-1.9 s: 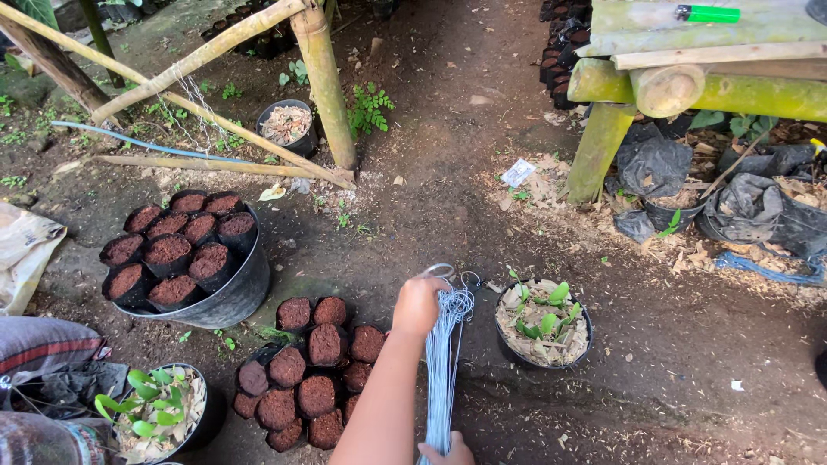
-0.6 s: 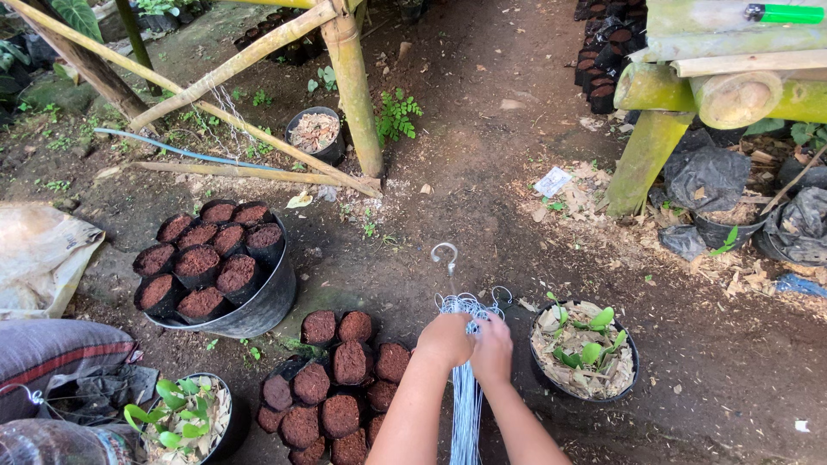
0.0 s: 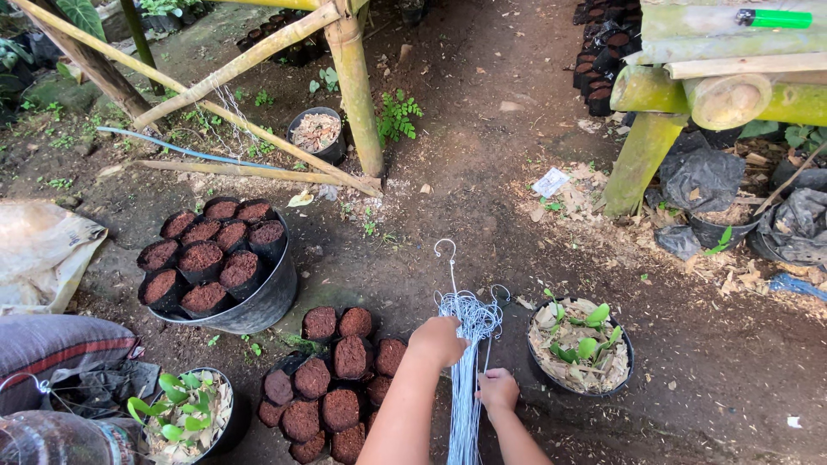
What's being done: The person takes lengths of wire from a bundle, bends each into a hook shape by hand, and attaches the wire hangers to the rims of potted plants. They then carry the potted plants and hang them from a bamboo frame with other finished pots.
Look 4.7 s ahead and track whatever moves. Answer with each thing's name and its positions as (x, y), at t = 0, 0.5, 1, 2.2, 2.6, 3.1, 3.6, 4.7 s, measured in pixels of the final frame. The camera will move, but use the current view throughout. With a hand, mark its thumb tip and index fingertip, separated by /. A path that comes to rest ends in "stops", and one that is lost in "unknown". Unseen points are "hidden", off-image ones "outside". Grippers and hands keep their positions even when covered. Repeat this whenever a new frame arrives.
bundle of metal wire hangers: (465, 375) (459, 387) (465, 400) (468, 373) stops
single hooked wire hanger: (486, 366) (476, 355) (486, 346) (484, 301) (548, 364) (610, 407) (581, 347) (625, 344)
left hand: (469, 343)/(457, 321) (488, 361)/(475, 345) (508, 314)/(502, 323) (490, 294)/(496, 294) (553, 375)/(563, 378) (591, 409)/(596, 406) (590, 384)/(600, 383) (617, 438)/(621, 439)
right hand: (474, 356)/(479, 360) (467, 371)/(467, 361) (434, 434)/(470, 390) (495, 388)/(484, 364) (588, 363)/(571, 335) (675, 426)/(660, 404) (697, 404)/(674, 374) (630, 346)/(613, 335)

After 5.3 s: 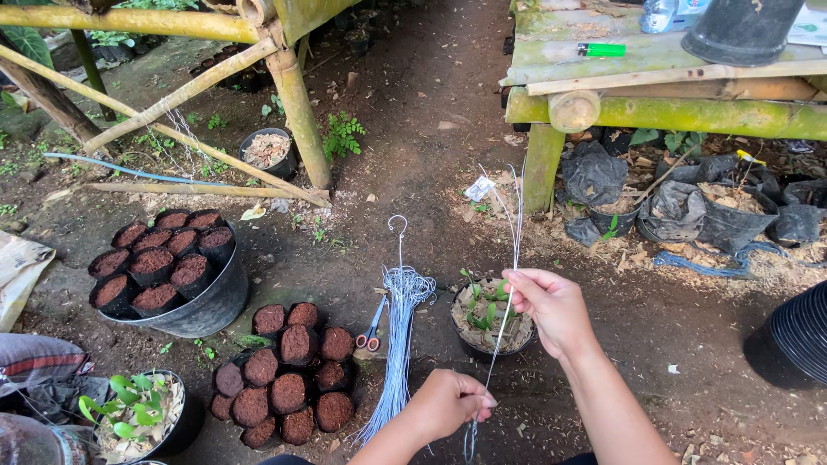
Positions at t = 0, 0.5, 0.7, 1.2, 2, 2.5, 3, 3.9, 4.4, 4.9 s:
single hooked wire hanger: (510, 297) (496, 309) (479, 304) (484, 306) (475, 302) (468, 308) (468, 314) (479, 317) (494, 320) (497, 316)
left hand: (488, 403)/(491, 409) (486, 368)/(494, 371) (469, 337)/(479, 340) (470, 338)/(479, 346) (463, 331)/(469, 334) (457, 326)/(463, 333) (462, 325)/(466, 334) (471, 327)/(477, 335) (491, 328)/(493, 332) (492, 328)/(495, 332)
right hand: (516, 278)/(506, 273) (499, 287)/(492, 284) (482, 297)/(474, 297) (496, 281)/(486, 278) (482, 290)/(475, 288) (483, 289)/(474, 282) (472, 299)/(468, 299) (494, 295)/(490, 294) (506, 303)/(499, 298) (511, 302)/(504, 299)

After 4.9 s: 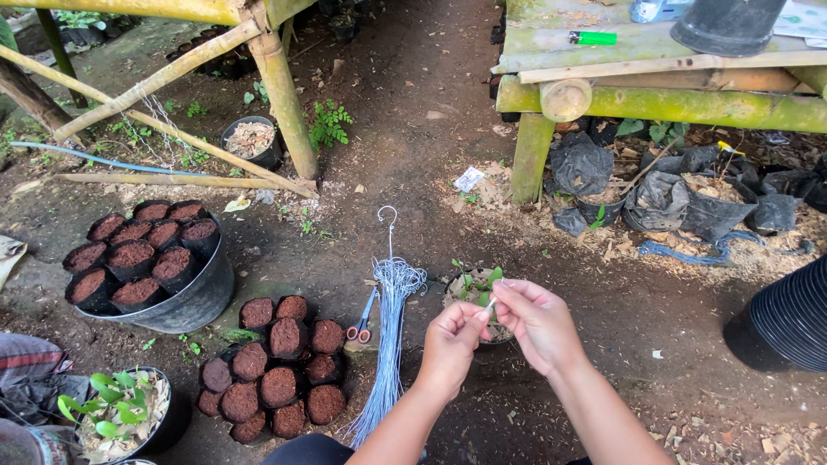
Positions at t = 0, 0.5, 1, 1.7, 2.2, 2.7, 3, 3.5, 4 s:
single hooked wire hanger: (491, 304) (499, 308) (492, 310) (484, 312) (475, 305) (482, 306) (490, 315) (431, 295) (440, 277)
left hand: (486, 316)/(490, 320) (492, 323)/(496, 329) (484, 324)/(489, 329) (480, 319)/(486, 325) (473, 311)/(477, 317) (475, 313)/(477, 321) (479, 313)/(480, 317) (423, 279)/(436, 272) (479, 334)/(482, 342)
right hand: (505, 290)/(497, 287) (509, 287)/(505, 280) (514, 309)/(504, 289) (498, 310)/(491, 299) (482, 304)/(485, 302) (508, 295)/(495, 287) (504, 312)/(495, 308) (508, 336)/(502, 333) (500, 316)/(489, 304)

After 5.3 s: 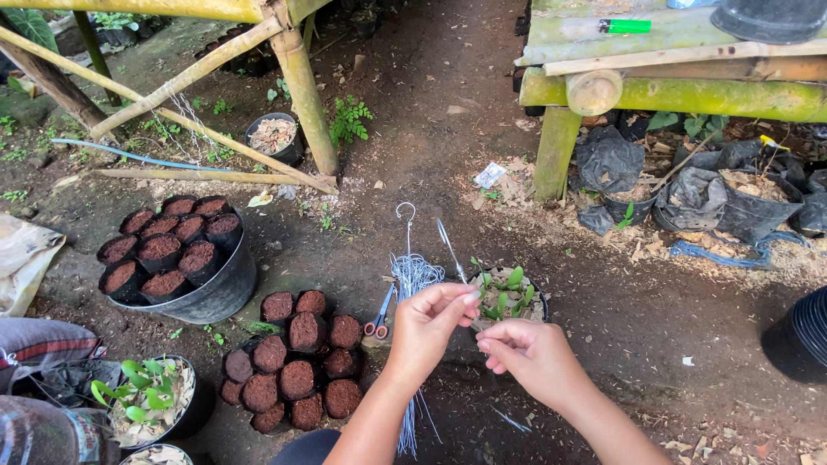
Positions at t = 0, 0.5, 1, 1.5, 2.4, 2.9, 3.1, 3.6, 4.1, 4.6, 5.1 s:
single hooked wire hanger: (474, 316) (475, 320) (486, 317) (491, 318) (484, 319) (467, 315) (473, 314) (499, 305) (466, 310) (462, 304) (467, 292)
left hand: (471, 299)/(476, 291) (471, 300)/(476, 294) (484, 310)/(487, 300) (487, 319)/(487, 303) (482, 315)/(482, 310) (461, 298)/(465, 295) (471, 306)/(470, 299) (493, 349)/(489, 338) (460, 300)/(462, 295) (454, 295)/(456, 289) (461, 313)/(461, 293)
right hand: (485, 345)/(480, 343) (492, 337)/(483, 330) (493, 339)/(492, 330) (496, 333)/(498, 323) (489, 334)/(491, 327) (480, 352)/(484, 348) (480, 346)/(486, 342) (504, 317)/(507, 311) (488, 360)/(483, 351) (482, 356)/(482, 353) (492, 339)/(491, 342)

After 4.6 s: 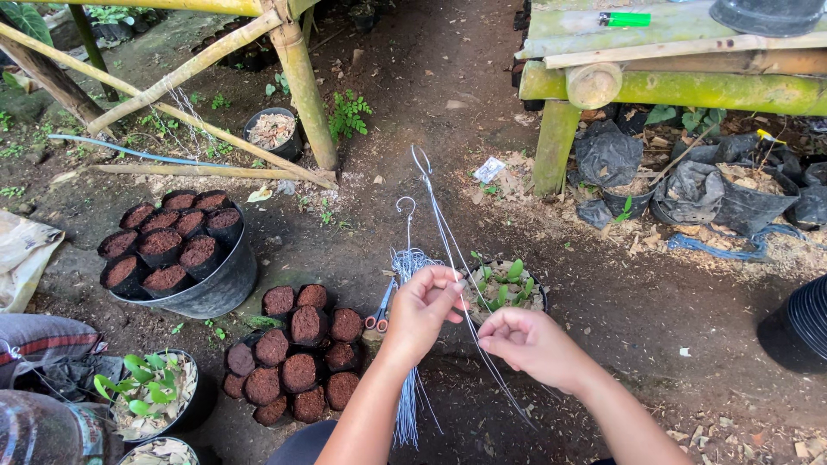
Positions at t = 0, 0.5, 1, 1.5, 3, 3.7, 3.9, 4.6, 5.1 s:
single hooked wire hanger: (465, 294) (470, 283) (456, 301) (445, 286) (500, 377) (444, 349) (438, 346) (453, 310) (453, 307)
left hand: (457, 286)/(459, 280) (464, 303)/(464, 284) (451, 280)/(455, 275) (431, 278)/(441, 265) (491, 354)/(508, 343) (423, 346)/(447, 320) (427, 328)/(442, 308) (442, 298)/(455, 289) (446, 293)/(454, 287)
right hand: (484, 346)/(485, 343) (495, 329)/(493, 332) (482, 347)/(483, 349) (484, 354)/(486, 359) (521, 460)/(515, 452) (458, 370)/(448, 362) (447, 362)/(439, 355) (463, 340)/(457, 328) (464, 336)/(459, 324)

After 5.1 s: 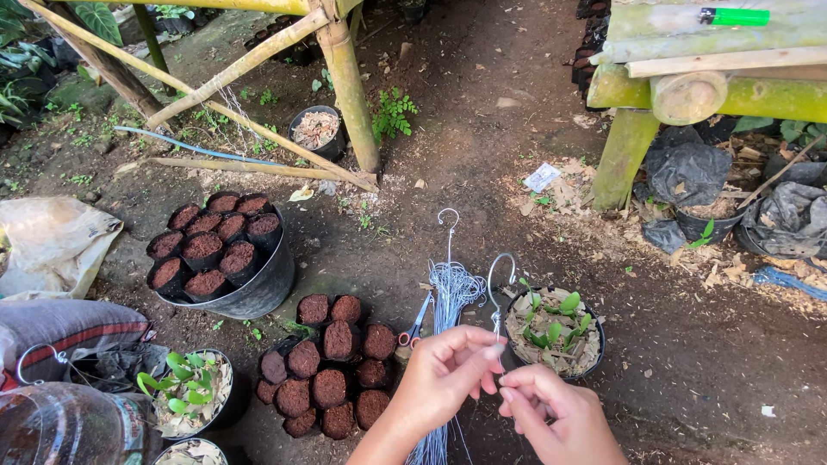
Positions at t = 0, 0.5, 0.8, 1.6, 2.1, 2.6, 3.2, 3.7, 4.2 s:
single hooked wire hanger: (499, 364) (487, 364) (489, 373) (497, 364) (485, 380) (490, 369) (486, 368) (494, 368) (491, 381)
left hand: (492, 353)/(502, 344) (487, 349)/(495, 343) (487, 352)/(496, 347) (482, 359)/(488, 350) (482, 357)/(478, 353) (479, 355)/(480, 353) (481, 354)/(478, 339) (477, 357)/(488, 333) (447, 330)/(473, 350)
right hand: (510, 398)/(504, 381) (507, 396)/(507, 384) (503, 403)/(499, 379) (514, 399)/(506, 390) (497, 413)/(489, 388) (514, 396)/(505, 382) (524, 419)/(506, 381) (537, 431)/(527, 395) (522, 450)/(515, 422)

